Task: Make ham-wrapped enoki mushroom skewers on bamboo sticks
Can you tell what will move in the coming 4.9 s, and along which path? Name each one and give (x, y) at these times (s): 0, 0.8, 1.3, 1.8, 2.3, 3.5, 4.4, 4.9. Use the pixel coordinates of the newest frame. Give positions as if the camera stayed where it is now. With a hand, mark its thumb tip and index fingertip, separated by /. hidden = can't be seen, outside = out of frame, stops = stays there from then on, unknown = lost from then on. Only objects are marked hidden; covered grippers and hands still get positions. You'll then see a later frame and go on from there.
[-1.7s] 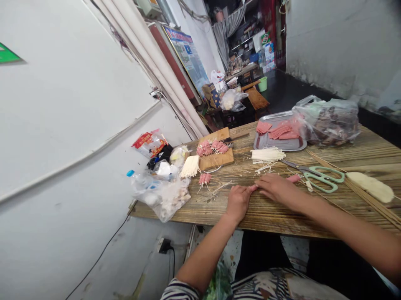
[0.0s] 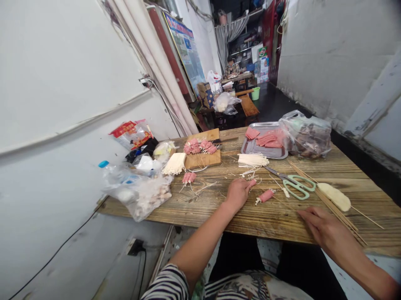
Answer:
ham-wrapped enoki roll: (252, 183) (251, 183) (252, 183) (251, 184) (261, 184) stops
bamboo skewer with ham roll: (266, 196) (263, 194) (258, 190) (255, 188) (265, 190) stops
pink ham slice: hidden hidden hidden hidden hidden hidden (271, 128) (239, 173)
left hand: (255, 183)/(256, 186) (255, 182)/(255, 187) (255, 182)/(256, 187) (253, 183)/(255, 187) (256, 187)/(260, 184) (231, 188)/(235, 181) (232, 189)/(237, 182) (214, 181)/(215, 174)
right hand: (304, 221)/(293, 215) (296, 214)/(289, 212) (287, 208)/(282, 207) (280, 203)/(276, 206) (292, 204)/(286, 203) (259, 137)/(262, 139) (271, 115)/(270, 121) (237, 162)/(241, 166)

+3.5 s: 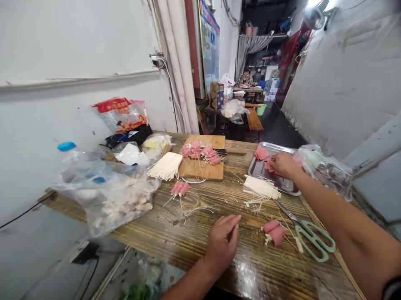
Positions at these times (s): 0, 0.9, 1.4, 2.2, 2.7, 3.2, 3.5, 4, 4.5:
pink ham slice: hidden (287, 156) (250, 207) (238, 245) stops
left hand: (236, 225)/(243, 217) (236, 225)/(244, 217) (217, 210)/(219, 200) (215, 227)/(220, 216) (214, 227)/(220, 216) (214, 227)/(220, 216) stops
right hand: (270, 161)/(273, 164) (292, 142)/(287, 148) (254, 196)/(256, 200) (268, 185)/(266, 186) (250, 181)/(254, 181) (250, 181)/(252, 181) (251, 181)/(254, 183) (247, 186)/(252, 189) (248, 184)/(249, 186)

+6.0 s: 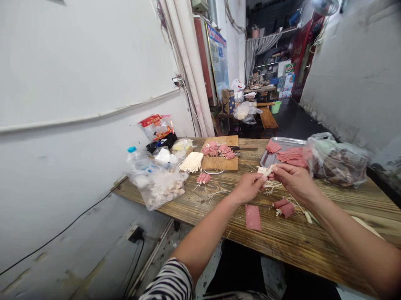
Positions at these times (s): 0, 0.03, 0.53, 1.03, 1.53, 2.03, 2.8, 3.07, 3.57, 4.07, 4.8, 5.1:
small bunch of enoki mushrooms: (269, 172) (268, 173) (255, 179) (254, 186) (253, 183) (249, 205) (254, 219) (254, 221) (254, 219) hidden hidden hidden
left hand: (268, 179)/(268, 187) (267, 179)/(266, 189) (251, 182)/(252, 190) (253, 185)/(254, 192) (249, 187)/(255, 183) (250, 205)/(252, 204) (254, 222)/(257, 226) (250, 229)/(255, 228) (254, 225)/(257, 225) (253, 219)/(256, 222) stops
right hand: (272, 169)/(269, 169) (272, 169)/(269, 170) (262, 177)/(258, 172) (256, 186)/(256, 192) (251, 185)/(252, 189) (251, 203)/(250, 205) (260, 225)/(253, 225) (257, 229)/(256, 228) (258, 222)/(255, 224) (260, 224)/(254, 220) (253, 221)/(251, 226) (251, 216)/(254, 223)

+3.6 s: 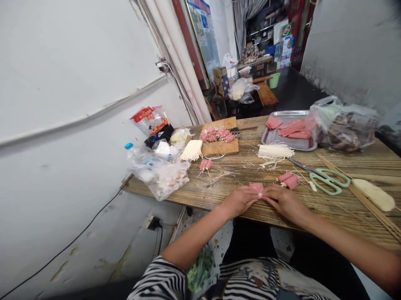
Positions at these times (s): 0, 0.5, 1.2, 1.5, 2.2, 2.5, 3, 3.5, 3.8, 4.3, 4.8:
left hand: (260, 200)/(263, 200) (259, 195)/(262, 198) (259, 199)/(261, 197) (259, 197)/(259, 197) (261, 194)/(259, 196) (260, 194)/(260, 195) (252, 192)/(254, 191) (264, 197)/(263, 195) (261, 193)/(260, 196) (257, 191)/(256, 196) (259, 190)/(256, 194)
right hand: (263, 197)/(261, 200) (266, 199)/(260, 196) (259, 197)/(257, 202) (256, 193)/(261, 199) (259, 194)/(255, 197) (257, 193)/(258, 200) (257, 194)/(260, 196) (263, 190)/(261, 194) (262, 190)/(260, 192) (258, 194)/(259, 198) (256, 191)/(260, 194)

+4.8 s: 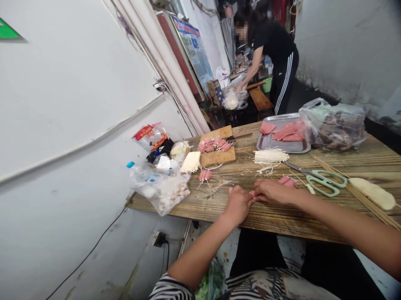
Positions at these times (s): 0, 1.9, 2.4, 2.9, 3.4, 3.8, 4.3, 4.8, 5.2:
ham-wrapped enoki roll: (284, 179) (284, 179) (284, 179) (284, 179) (284, 179) (281, 191) (279, 190) (277, 189) (275, 188)
bamboo skewer with ham roll: (290, 183) (290, 183) (290, 183) (290, 183) (290, 183) (289, 195) (287, 194) (284, 194) (282, 193)
pink ham slice: (253, 195) (254, 192) (254, 190) (256, 189) (262, 182) stops
left hand: (257, 198)/(255, 202) (255, 193)/(255, 195) (255, 193)/(254, 193) (256, 192)/(261, 188) (264, 185)/(268, 181) (267, 182)/(269, 181) stops
right hand: (255, 199)/(259, 201) (252, 191)/(256, 192) unknown

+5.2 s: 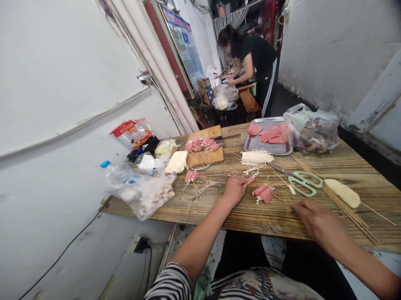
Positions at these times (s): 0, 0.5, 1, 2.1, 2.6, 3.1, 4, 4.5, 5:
ham-wrapped enoki roll: (260, 189) (255, 185) stops
bamboo skewer with ham roll: (266, 194) (261, 190) (257, 188) (260, 189) (257, 189) stops
thin bamboo skewer: hidden hidden hidden (326, 187) (334, 196) (297, 216) (288, 215) stops
left hand: (253, 181)/(255, 183) (252, 180)/(255, 184) (249, 182)/(252, 186) (254, 191)/(255, 180) (254, 191)/(256, 179) (257, 191)/(255, 179) stops
right hand: (301, 214)/(291, 212) (293, 205)/(284, 204) (283, 198)/(276, 199) (338, 202)/(344, 209) (351, 208)/(366, 218) (347, 263)/(333, 240) (325, 256)/(311, 233) unknown

